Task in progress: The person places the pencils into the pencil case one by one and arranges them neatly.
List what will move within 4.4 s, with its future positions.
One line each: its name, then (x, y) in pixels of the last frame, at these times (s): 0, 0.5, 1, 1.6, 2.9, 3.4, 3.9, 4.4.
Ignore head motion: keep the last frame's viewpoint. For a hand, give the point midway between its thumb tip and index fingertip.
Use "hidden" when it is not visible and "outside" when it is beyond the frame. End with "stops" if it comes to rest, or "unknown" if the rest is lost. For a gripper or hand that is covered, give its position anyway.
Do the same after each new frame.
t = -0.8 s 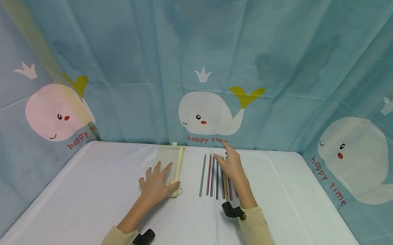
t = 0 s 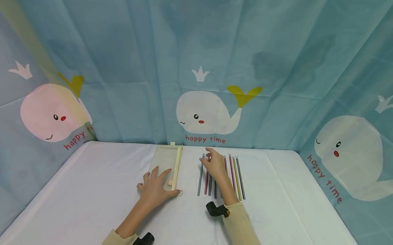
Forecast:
teal pencil: (201, 175) (201, 175) (200, 175) (198, 174) (197, 174) (197, 173) (194, 172) (192, 173)
right hand: (199, 154) (197, 159) (194, 162) (191, 166) (192, 165) (193, 163) (189, 162) (187, 163)

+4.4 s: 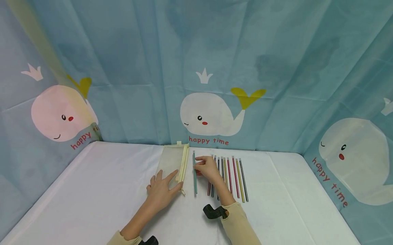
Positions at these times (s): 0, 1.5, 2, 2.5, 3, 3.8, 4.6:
teal pencil: (195, 174) hidden (175, 170) (160, 168) stops
red pencil: (209, 186) (209, 186) (209, 186) (209, 186) (209, 186) (209, 186) (205, 175)
right hand: (190, 164) (182, 160) (182, 161) (188, 161) (200, 159) (205, 163) (201, 167)

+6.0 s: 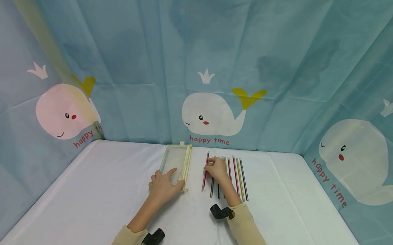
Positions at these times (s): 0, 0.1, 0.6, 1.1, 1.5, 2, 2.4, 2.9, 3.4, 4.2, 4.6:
red pencil: (205, 171) (206, 171) (203, 169) (198, 172) (196, 172) (192, 172) (190, 171) (186, 173) (177, 171) (164, 168) (164, 168)
right hand: (202, 165) (202, 164) (199, 163) (193, 165) (191, 167) (187, 165) (184, 163) (182, 162) (180, 162) (190, 163) (199, 162)

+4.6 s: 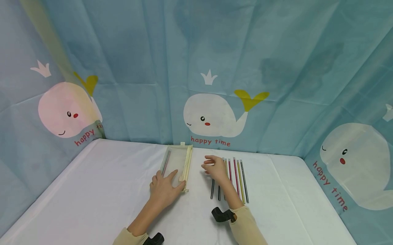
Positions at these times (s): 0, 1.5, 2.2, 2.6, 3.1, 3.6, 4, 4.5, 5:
dark blue pencil: (213, 184) (211, 178) (208, 178) (208, 178) (208, 177) (206, 175) (205, 174) (203, 174) (200, 176)
right hand: (200, 162) (207, 168) (204, 170) (204, 170) (205, 169) (203, 167) (201, 166) (198, 166) (195, 168)

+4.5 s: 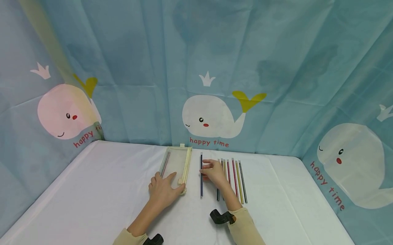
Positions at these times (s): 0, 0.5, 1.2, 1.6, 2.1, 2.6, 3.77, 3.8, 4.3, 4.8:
dark blue pencil: (201, 175) (198, 176) (192, 172) (190, 172) hidden hidden (169, 169) stops
dark striped pencil: (218, 194) (218, 194) (218, 194) (218, 194) (218, 194) (218, 194) (218, 194) (218, 194) (218, 194) (218, 180)
right hand: (197, 167) (193, 169) (187, 165) (185, 164) (182, 162) (181, 162) (204, 163) (205, 163) (211, 164) (213, 165)

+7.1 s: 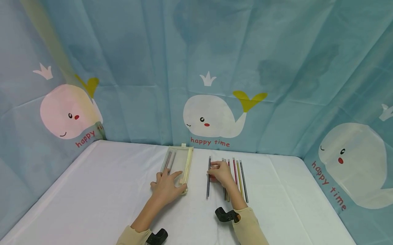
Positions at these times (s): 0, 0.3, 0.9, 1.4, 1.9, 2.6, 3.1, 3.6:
dark striped pencil: (208, 178) (207, 176) (204, 176) (202, 177) (198, 176) (194, 174) (191, 173) (187, 176)
right hand: (205, 169) (202, 168) (200, 167) (198, 168) (194, 168) (190, 165) (187, 163) (184, 162)

